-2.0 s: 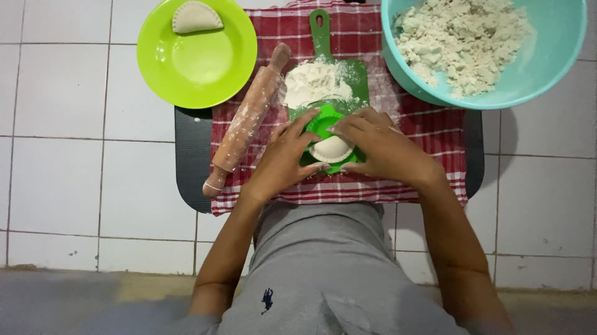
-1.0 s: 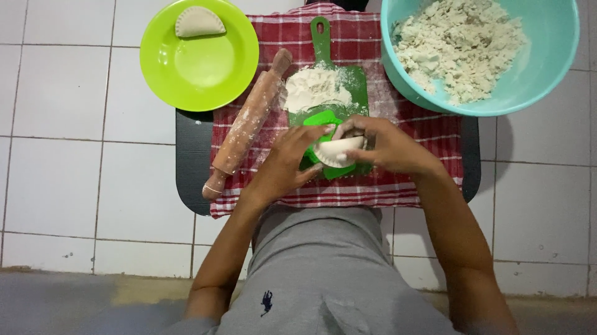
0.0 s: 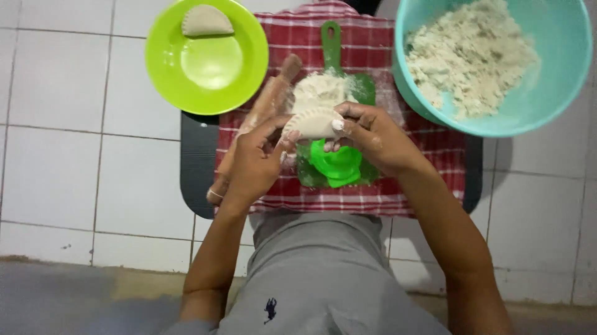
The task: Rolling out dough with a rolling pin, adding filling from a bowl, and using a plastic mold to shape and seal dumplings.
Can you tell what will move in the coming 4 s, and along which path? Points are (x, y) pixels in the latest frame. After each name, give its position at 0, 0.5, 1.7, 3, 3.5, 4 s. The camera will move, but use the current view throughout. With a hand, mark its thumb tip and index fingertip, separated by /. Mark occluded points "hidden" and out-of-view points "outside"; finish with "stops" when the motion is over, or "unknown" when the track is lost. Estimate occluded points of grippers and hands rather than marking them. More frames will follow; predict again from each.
crimped half-moon dumpling: (312, 124) (209, 45) (185, 21) outside stops
left hand: (293, 133)/(301, 121) (195, 65)/(190, 46) (177, 45)/(167, 25) (411, 57)/(434, 37) (395, 61)/(412, 48) (437, 45)/(455, 19)
right hand: (337, 120)/(324, 119) (240, 54)/(233, 45) (214, 26)/(210, 13) (422, 102)/(404, 77) (422, 106)/(407, 97) (439, 93)/(436, 76)

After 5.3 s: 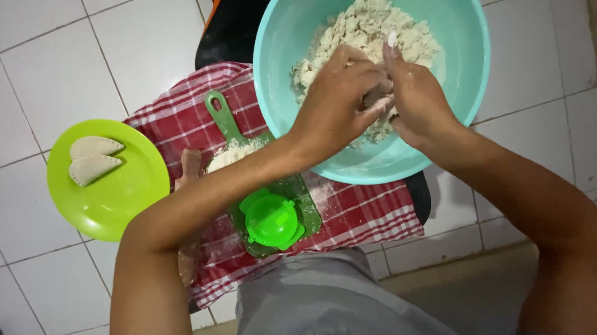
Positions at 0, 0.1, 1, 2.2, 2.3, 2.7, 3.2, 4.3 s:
left hand: (382, 107)/(388, 91) (385, 111)/(392, 92) (350, 66)/(365, 42) (362, 75)/(369, 52) (363, 75)/(371, 53) (361, 74)/(371, 53) (353, 23)/(366, 9) (356, 40)/(366, 24)
right hand: (393, 48)/(373, 79) (398, 44)/(372, 82) (357, 138)/(339, 119) (365, 144)/(347, 129) (359, 145)/(343, 136) (360, 134)/(352, 131) (417, 53)/(377, 54) (391, 61)/(366, 51)

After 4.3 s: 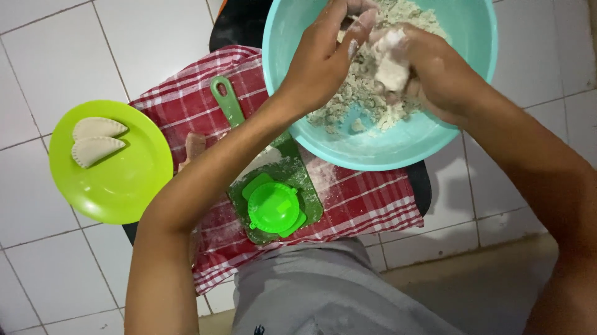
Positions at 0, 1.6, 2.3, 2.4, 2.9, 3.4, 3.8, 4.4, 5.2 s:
green plastic dumpling mold: (273, 207) (273, 207) (274, 218) (275, 217) (240, 198) (198, 104) (199, 96) (194, 119) (194, 119)
small lump of dough: (392, 67) hidden (230, 241) (232, 246) (203, 245) hidden hidden (208, 214) (283, 227)
left hand: (363, 26)/(373, 11) (357, 85)/(351, 82) (243, 232)/(245, 238) (251, 244)/(241, 240) (218, 237)/(201, 209) (178, 132)/(172, 122) (176, 119)/(169, 126) (222, 221)/(197, 182) (294, 253)/(260, 226)
right hand: (397, 50)/(373, 40) (404, 150)/(314, 111) (283, 222)/(283, 205) (284, 217)/(287, 204) (255, 196)/(255, 184) (215, 95)/(198, 72) (216, 80)/(199, 61) (239, 188)/(215, 165) (289, 197)/(282, 193)

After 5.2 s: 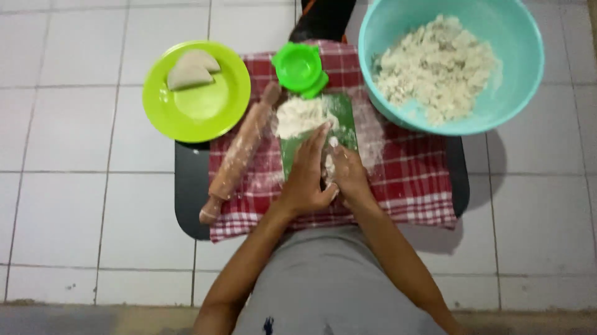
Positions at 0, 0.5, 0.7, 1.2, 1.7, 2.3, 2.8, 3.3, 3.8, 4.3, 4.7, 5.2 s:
small lump of dough: (329, 166) (329, 158) (328, 160) (325, 153) (329, 157) (320, 157) (328, 159) (325, 148) (320, 144) (319, 139) (336, 161) (338, 154)
left hand: (335, 183)/(329, 126) (331, 165)/(323, 130) (337, 166)/(321, 130) (326, 166)/(321, 127) (323, 158)/(326, 128) (316, 161)/(320, 144) (330, 165)/(336, 146) (320, 156)/(322, 135) (320, 150)/(322, 131) (314, 147)/(319, 130) (329, 169)/(338, 147) (336, 182)/(330, 132)
right hand: (338, 149)/(331, 150) (344, 148)/(328, 144) (334, 151)/(322, 140) (345, 149)/(326, 147) (344, 153)/(328, 155) (327, 164)/(326, 126) (330, 160)/(323, 152) (342, 156)/(334, 145) (327, 149)/(324, 134) (354, 139)/(328, 125) (347, 141)/(325, 141) (335, 153)/(329, 155)

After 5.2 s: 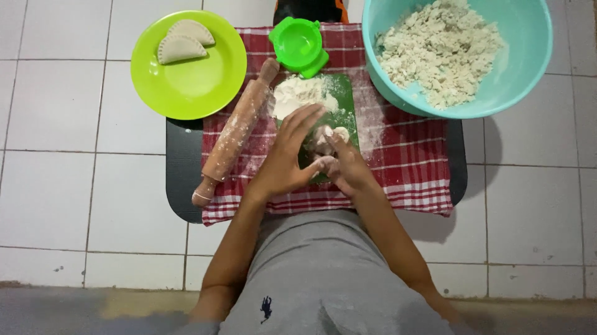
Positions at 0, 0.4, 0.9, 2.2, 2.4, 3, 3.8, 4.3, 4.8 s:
left hand: (331, 163)/(328, 111) (325, 144)/(325, 105) (327, 145)/(331, 111) (323, 135)/(324, 107) (326, 139)/(324, 109) (323, 147)/(319, 107) (336, 165)/(327, 106) stops
right hand: (331, 135)/(324, 137) (324, 135)/(321, 134) (343, 118)/(323, 120) (331, 124)/(318, 120) (329, 123)/(318, 121) (331, 116)/(321, 130) (323, 140)/(329, 129) (319, 133)/(318, 116) (325, 127)/(318, 127)

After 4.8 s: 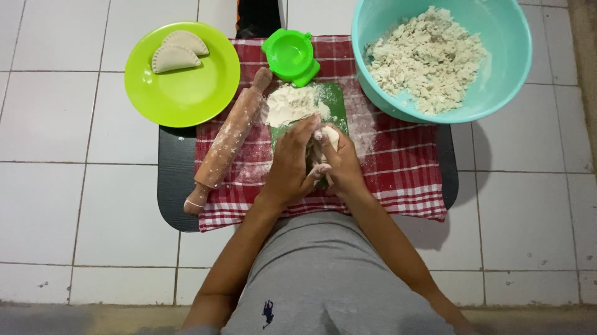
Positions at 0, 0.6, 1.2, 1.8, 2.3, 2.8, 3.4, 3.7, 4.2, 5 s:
small lump of dough: (328, 140) (317, 148) (298, 143) (282, 145) (323, 139) (331, 144) (291, 162) (316, 138) (322, 137) (306, 180)
left hand: (332, 170)/(320, 121) (328, 156)/(315, 117) (308, 144)/(303, 125) (272, 143)/(292, 135) (319, 188)/(309, 120) (267, 170)/(259, 121) (268, 162)/(257, 123) (265, 163)/(258, 124) (263, 157)/(250, 129) (267, 160)/(257, 130)
right hand: (319, 136)/(313, 136) (313, 135)/(306, 130) (359, 125)/(311, 114) (346, 131)/(313, 107) (310, 148)/(316, 109) (334, 129)/(326, 114) (290, 164)/(283, 150) (312, 144)/(307, 128) (328, 137)/(320, 126) (310, 181)/(299, 173)

